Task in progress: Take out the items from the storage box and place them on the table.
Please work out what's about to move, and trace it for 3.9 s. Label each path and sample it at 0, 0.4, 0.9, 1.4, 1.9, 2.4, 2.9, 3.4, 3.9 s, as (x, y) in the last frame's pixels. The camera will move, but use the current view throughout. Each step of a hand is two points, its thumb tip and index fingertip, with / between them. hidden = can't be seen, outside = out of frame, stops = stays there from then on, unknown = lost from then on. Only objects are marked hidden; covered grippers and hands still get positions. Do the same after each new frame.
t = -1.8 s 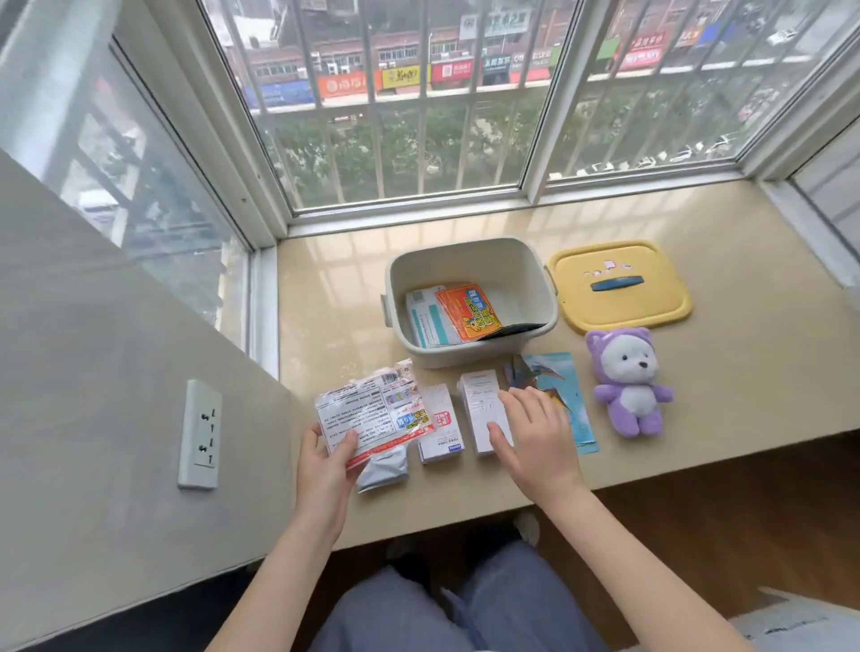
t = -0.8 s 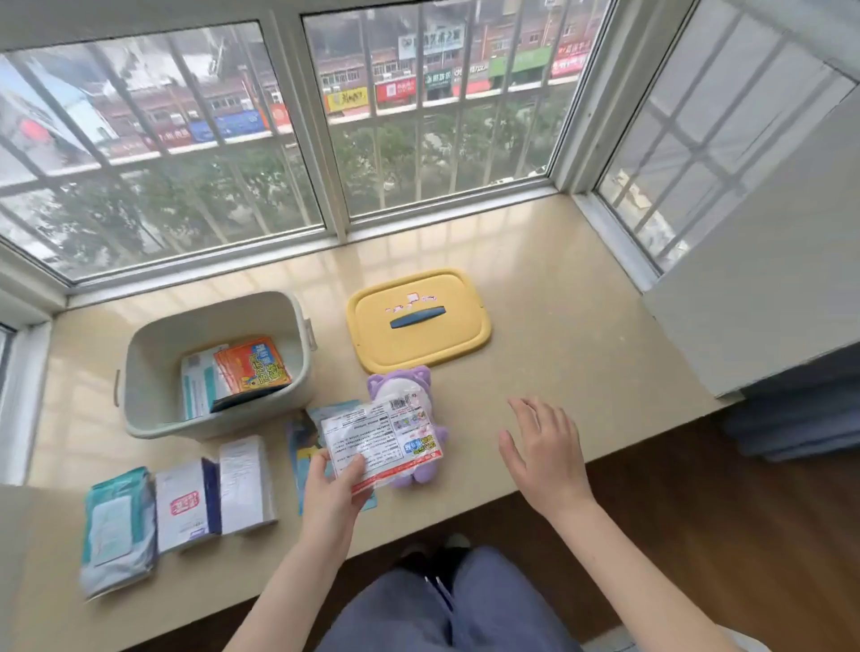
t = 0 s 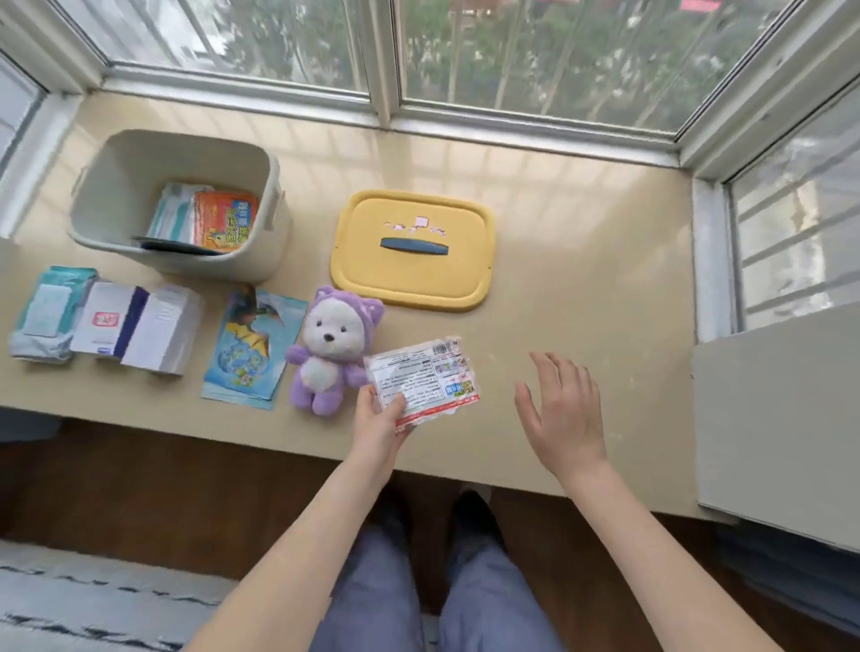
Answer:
white and red heat patch packet: (422, 380) (439, 376) stops
blue pouch with island picture: (175, 246) (175, 246) (175, 246) (175, 246) (175, 246) (175, 246) (175, 246) (175, 246) (145, 223)
left hand: (402, 400)/(397, 385) (416, 382)/(413, 373) (411, 372)/(400, 354) (396, 375)/(392, 350) (223, 433)/(230, 412) outside outside (48, 223)/(75, 225) (83, 201)/(97, 201)
right hand: (525, 383)/(538, 359) (520, 377)/(530, 358) (505, 375)/(516, 359) (514, 377)/(521, 352) (367, 388)/(377, 356) (163, 349)/(198, 331) (121, 263)/(155, 239) (163, 248)/(165, 223) (164, 211)/(176, 217)

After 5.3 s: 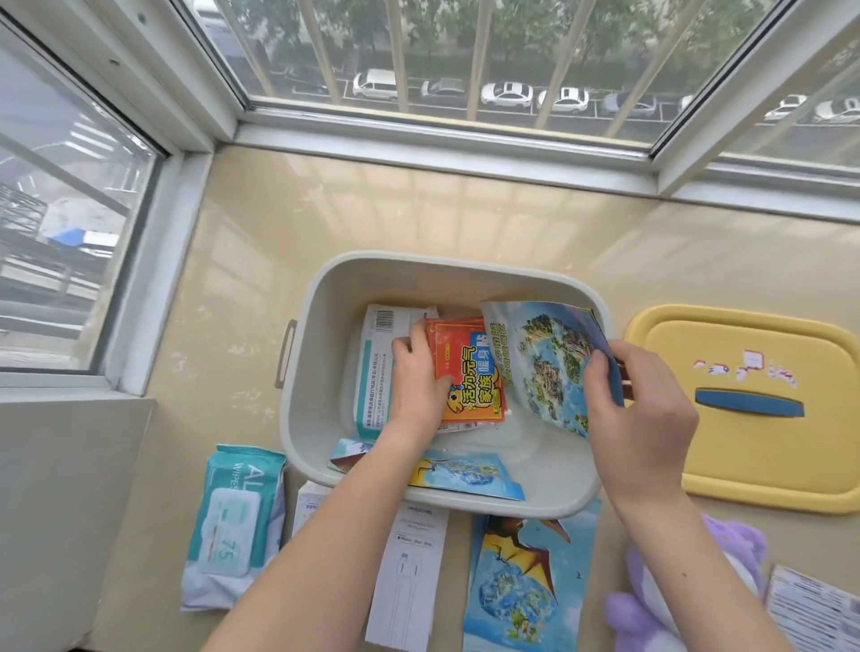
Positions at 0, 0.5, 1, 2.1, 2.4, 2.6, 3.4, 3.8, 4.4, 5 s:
stack of orange heat patch packets: (465, 370) (464, 374) (466, 381) (378, 399) (271, 644) outside outside (385, 631) outside outside
blue pouch with island picture: (551, 363) (550, 366) (549, 368) (648, 459) outside outside outside (539, 590) (532, 577) (532, 577)
left hand: (448, 381)/(427, 324) (445, 373)/(437, 331) (443, 376)/(459, 349) (326, 400)/(321, 326) (198, 630)/(178, 550) outside outside (355, 628)/(358, 578) (346, 648)/(353, 597) outside
right hand: (608, 358)/(606, 350) (602, 358)/(601, 350) (604, 357)/(601, 351) (776, 492)/(756, 464) outside outside outside outside/(575, 651) outside outside

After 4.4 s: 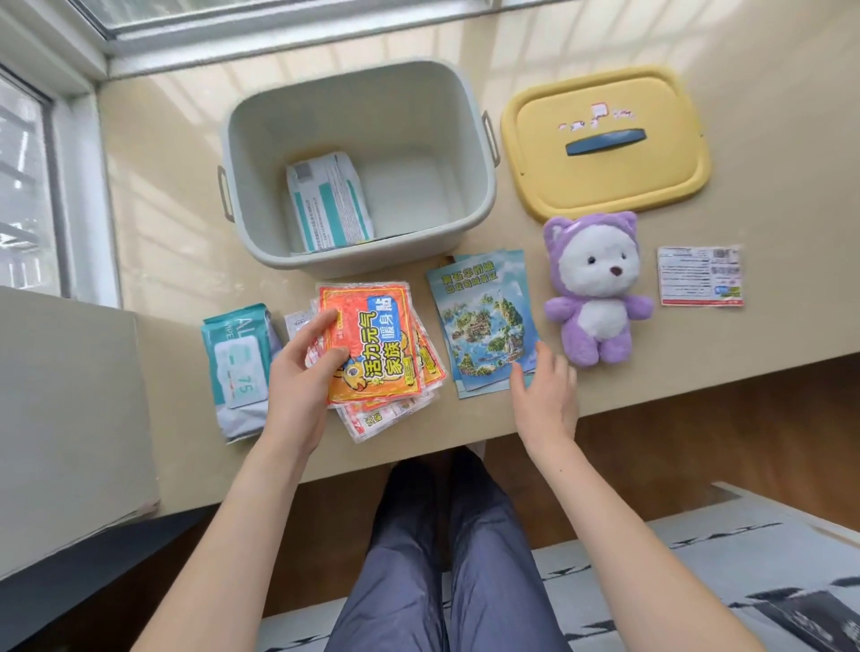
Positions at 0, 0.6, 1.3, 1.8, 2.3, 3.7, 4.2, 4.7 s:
stack of orange heat patch packets: (374, 347) (355, 345) (709, 299) (831, 292) (786, 267) (692, 276) stops
left hand: (347, 346)/(339, 312) (295, 388)/(280, 314) (791, 305)/(787, 245) outside outside/(836, 242) (745, 279)/(700, 273) outside outside
right hand: (520, 361)/(541, 342) (610, 393)/(624, 345) outside outside outside (852, 194)/(828, 178) outside outside

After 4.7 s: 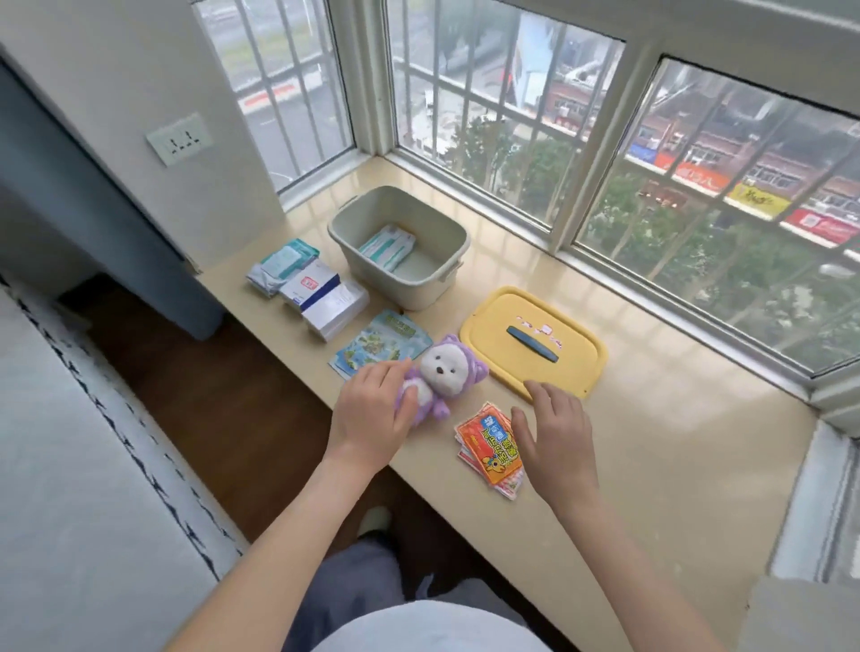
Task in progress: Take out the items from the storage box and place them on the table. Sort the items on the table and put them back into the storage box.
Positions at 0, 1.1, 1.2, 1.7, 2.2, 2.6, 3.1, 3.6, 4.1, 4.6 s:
blue island pouch with red-bordered label: hidden hidden hidden (375, 269) (375, 269) (375, 269) (375, 269) (373, 252) (375, 240) (366, 194)
white and teal wet wipes pack with barcode: (388, 247) (388, 247) (388, 247) (388, 247) (388, 247) (383, 253) (390, 230) (354, 189) (322, 184) (255, 169)
left hand: (410, 386)/(405, 368) (237, 243)/(249, 242) (249, 230)/(262, 229) (309, 187)/(318, 182) (389, 238)/(385, 214) (398, 264)/(396, 233) (394, 238)/(403, 212) (359, 201)/(365, 167) (331, 194)/(332, 159) (265, 181)/(265, 139)
right hand: (517, 409)/(527, 391) (343, 270)/(364, 271) (348, 259)/(368, 261) (380, 220)/(399, 223) (409, 237)/(425, 238) (411, 248)/(425, 247) (409, 245)/(420, 243) (372, 246)/(379, 239) (391, 236)/(389, 237) (378, 195)/(382, 191)

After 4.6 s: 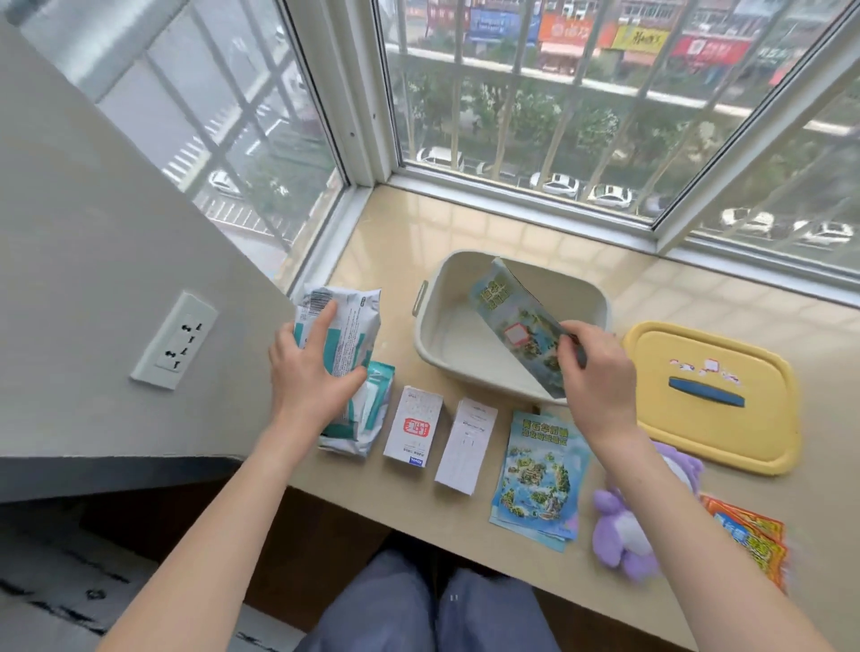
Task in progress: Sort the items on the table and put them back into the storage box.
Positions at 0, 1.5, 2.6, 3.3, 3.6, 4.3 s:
blue island pouch with red-bordered label: (523, 328) (443, 437) (543, 479) (542, 466) stops
white and teal wet wipes pack with barcode: (335, 352) (358, 402) stops
left hand: (360, 365)/(330, 299) (379, 408)/(356, 366) (449, 449)/(450, 419) (471, 452)/(472, 427) (469, 449)/(470, 422) (405, 479)/(404, 440)
right hand: (569, 341)/(564, 327) (464, 455)/(464, 446) (576, 505)/(572, 500) (567, 502)/(574, 475) (564, 493)/(574, 473) (578, 519)/(597, 487)

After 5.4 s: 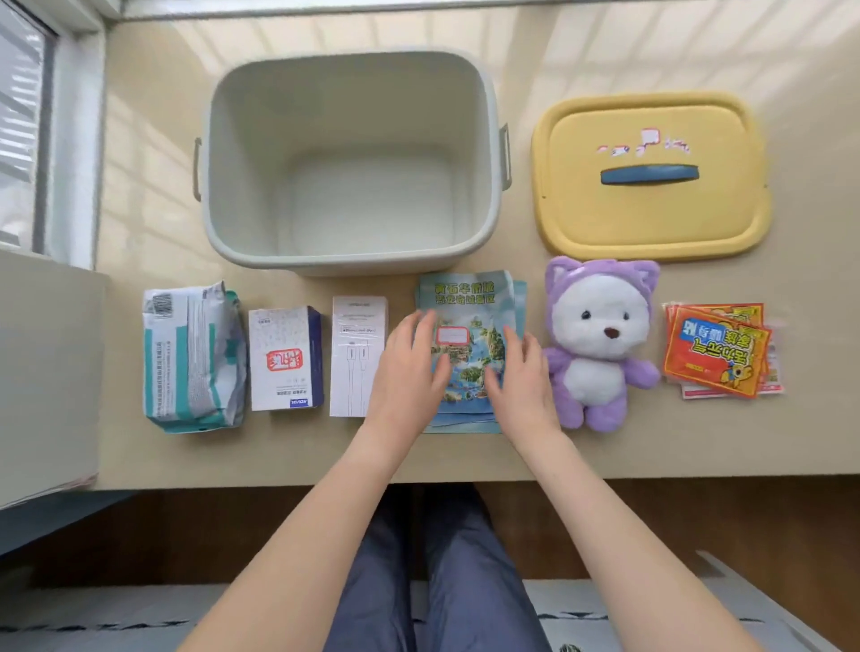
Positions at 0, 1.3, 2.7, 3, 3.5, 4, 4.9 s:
blue island pouch with red-bordered label: (466, 343) (465, 353) (467, 354) (470, 355) (467, 358) (536, 375) (377, 160)
narrow white carton: (357, 355) (357, 355) (361, 344) (362, 344) (364, 350) (304, 363) outside
blue pouches with dragon picture: hidden hidden hidden hidden (460, 432) (507, 490) (372, 310)
left hand: (440, 354)/(430, 314) (368, 383)/(364, 354) (389, 386)/(352, 325) (388, 387)/(352, 325) (386, 394)/(356, 331) (340, 437)/(289, 324) (99, 264)/outside
right hand: (488, 365)/(510, 326) (470, 385)/(507, 331) (471, 385)/(512, 328) (471, 388)/(509, 332) (491, 398)/(492, 353) (559, 433)/(586, 366) (422, 223)/(443, 111)

